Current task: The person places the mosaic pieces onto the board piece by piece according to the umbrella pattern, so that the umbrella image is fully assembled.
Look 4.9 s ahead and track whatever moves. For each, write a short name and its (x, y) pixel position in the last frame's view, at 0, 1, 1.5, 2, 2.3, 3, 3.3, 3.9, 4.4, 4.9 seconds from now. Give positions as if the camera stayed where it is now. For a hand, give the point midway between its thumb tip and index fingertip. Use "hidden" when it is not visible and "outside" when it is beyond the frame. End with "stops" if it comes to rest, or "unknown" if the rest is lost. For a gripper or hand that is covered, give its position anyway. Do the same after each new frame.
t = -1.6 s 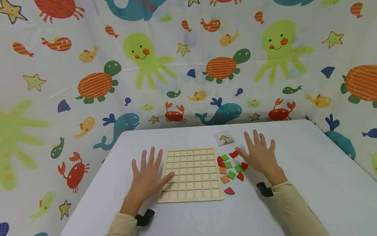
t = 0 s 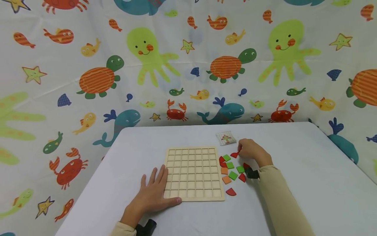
red triangle tile: hidden (235, 146) (212, 142) (192, 151) (191, 156) stops
right hand: (236, 154) (231, 147) (208, 140) (189, 150) (188, 156) (188, 157) (189, 154) (220, 149) (232, 157) (232, 156)

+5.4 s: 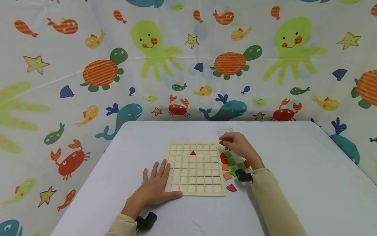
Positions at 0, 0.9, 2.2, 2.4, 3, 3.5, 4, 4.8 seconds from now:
red quarter-circle tile: (222, 143) (185, 151) (183, 159) stops
green square tile: (227, 154) (227, 154) (227, 154) (227, 154) (227, 154) (227, 154) (228, 154) (211, 148)
right hand: (218, 141) (183, 150) (179, 157) (183, 153) (213, 148) (223, 156) (225, 156) (209, 147)

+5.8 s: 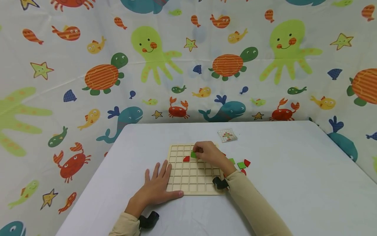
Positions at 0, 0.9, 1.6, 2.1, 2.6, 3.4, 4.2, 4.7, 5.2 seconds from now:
red quarter-circle tile: (224, 154) (224, 154) (224, 154) (224, 154) (224, 158) (215, 150) (200, 157) stops
right hand: (191, 155) (191, 159) (217, 154) (219, 156) (221, 157) (213, 150) (199, 157) (199, 159) (205, 152)

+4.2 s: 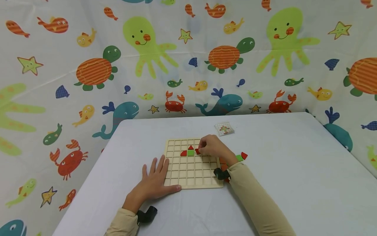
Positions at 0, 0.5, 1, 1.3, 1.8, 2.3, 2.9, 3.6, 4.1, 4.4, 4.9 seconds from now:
red quarter-circle tile: (244, 156) (244, 156) (244, 156) (244, 156) (244, 156) (243, 156) (227, 150) (207, 144) (180, 151) (178, 156) (176, 160)
right hand: (197, 151) (196, 153) (202, 146) (215, 141) (237, 150) (240, 154) (235, 151) (204, 145) (177, 150) (175, 155) (174, 159)

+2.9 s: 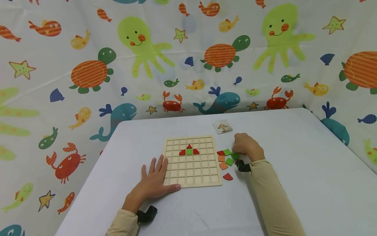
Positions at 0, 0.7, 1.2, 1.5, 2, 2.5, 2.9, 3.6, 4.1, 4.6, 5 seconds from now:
red quarter-circle tile: (225, 148) (206, 143) (179, 151) (177, 156) (175, 161) stops
green square tile: (227, 152) (227, 152) (227, 152) (227, 152) (227, 152) (227, 152) (227, 152) (227, 152) (227, 148) (212, 142) (198, 145)
right hand: (234, 149) (203, 145) (176, 150) (174, 156) (173, 159) (177, 163) (189, 149) (225, 152) (224, 151) (208, 143) (194, 146)

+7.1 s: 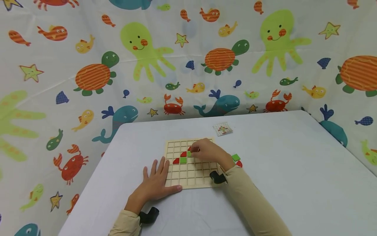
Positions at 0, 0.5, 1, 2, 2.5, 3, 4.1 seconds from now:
orange square tile: (222, 160) (222, 160) (222, 160) (222, 159) (221, 159) (221, 153) (193, 156)
right hand: (188, 155) (214, 153) (218, 161) (219, 157) (220, 159) (217, 154) (189, 156)

